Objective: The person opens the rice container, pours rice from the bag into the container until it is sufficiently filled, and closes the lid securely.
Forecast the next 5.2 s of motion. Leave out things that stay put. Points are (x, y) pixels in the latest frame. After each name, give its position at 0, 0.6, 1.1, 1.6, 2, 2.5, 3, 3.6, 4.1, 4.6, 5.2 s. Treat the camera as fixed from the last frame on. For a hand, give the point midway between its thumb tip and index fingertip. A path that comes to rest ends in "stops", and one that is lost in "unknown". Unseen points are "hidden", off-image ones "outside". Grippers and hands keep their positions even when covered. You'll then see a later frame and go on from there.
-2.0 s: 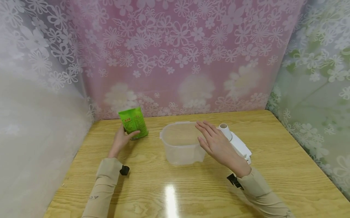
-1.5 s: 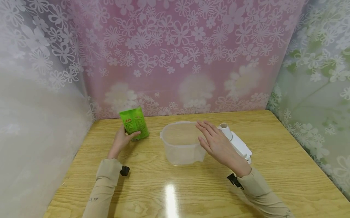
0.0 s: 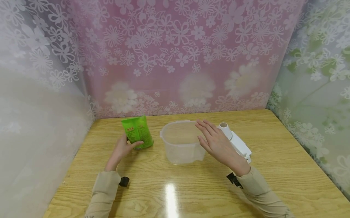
green rice bag: (138, 133) (139, 136) (140, 139) (140, 140) (140, 140) (140, 141) (141, 140) (135, 132) (132, 127) (140, 125) (144, 127)
left hand: (144, 137) (145, 141) (146, 144) (146, 146) (147, 146) (149, 149) (149, 148) (146, 139) (141, 133) stops

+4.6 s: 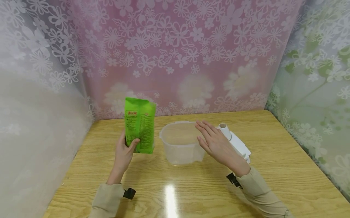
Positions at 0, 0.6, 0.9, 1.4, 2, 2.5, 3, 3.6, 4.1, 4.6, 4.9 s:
green rice bag: (139, 126) (143, 127) (151, 132) (156, 138) (157, 140) (158, 139) (159, 137) stops
left hand: (142, 131) (142, 132) (148, 134) (153, 136) (154, 135) (154, 131) (154, 127) stops

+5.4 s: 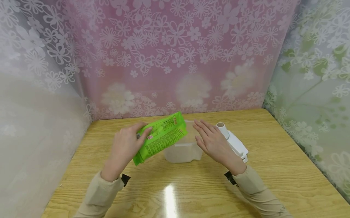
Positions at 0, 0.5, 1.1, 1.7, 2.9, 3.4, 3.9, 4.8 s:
green rice bag: (159, 136) (159, 136) (160, 133) (159, 132) (162, 130) stops
left hand: (154, 127) (155, 125) (155, 125) (157, 120) (161, 122) stops

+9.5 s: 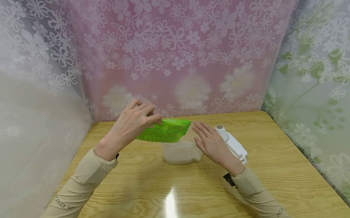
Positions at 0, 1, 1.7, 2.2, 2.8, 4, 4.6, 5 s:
green rice bag: (161, 129) (160, 128) (162, 128) (162, 126) (162, 123) (156, 128) stops
left hand: (160, 124) (161, 122) (162, 121) (162, 120) (162, 120) (153, 118) (147, 121) (146, 123)

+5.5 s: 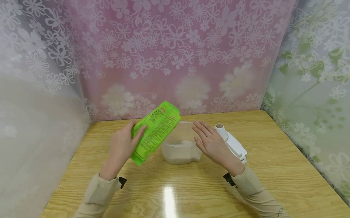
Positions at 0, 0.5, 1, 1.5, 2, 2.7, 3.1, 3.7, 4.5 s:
green rice bag: (155, 132) (153, 135) (149, 134) (138, 131) (129, 132) (127, 136) (127, 138) (127, 141) (129, 140)
left hand: (146, 127) (144, 133) (142, 133) (131, 131) (121, 132) (120, 136) (119, 138) (118, 139) (122, 139)

